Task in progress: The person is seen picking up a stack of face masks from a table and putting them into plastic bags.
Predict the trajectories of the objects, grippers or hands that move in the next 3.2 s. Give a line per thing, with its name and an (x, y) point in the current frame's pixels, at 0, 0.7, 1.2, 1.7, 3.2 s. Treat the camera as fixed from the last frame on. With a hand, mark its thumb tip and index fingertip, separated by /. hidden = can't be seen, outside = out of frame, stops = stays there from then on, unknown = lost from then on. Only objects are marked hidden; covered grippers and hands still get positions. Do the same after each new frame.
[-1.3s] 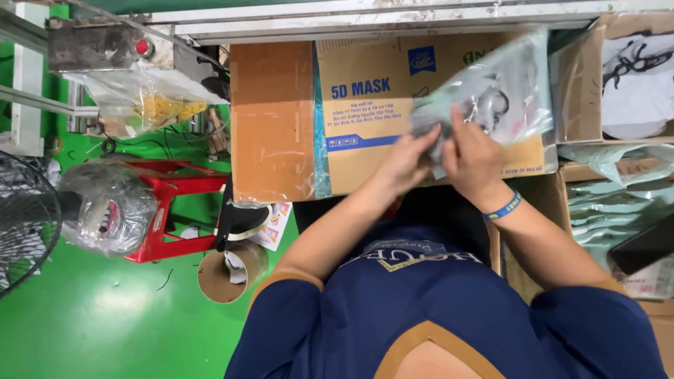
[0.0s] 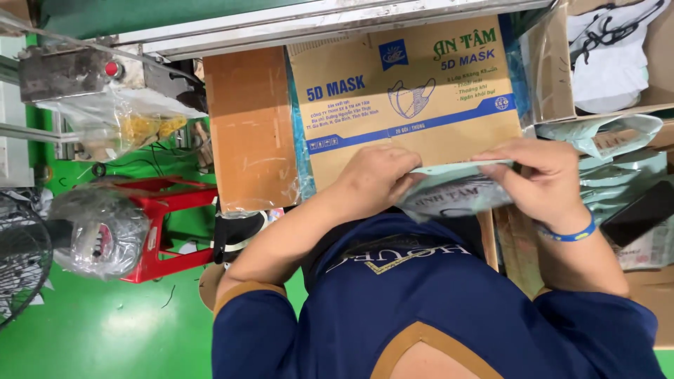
plastic bag of face masks: (455, 191) outside hidden hidden hidden
left hand: (424, 179)/(413, 174) (351, 134)/(358, 107) outside outside outside
right hand: (487, 165)/(482, 157) (551, 114)/(547, 88) outside outside outside

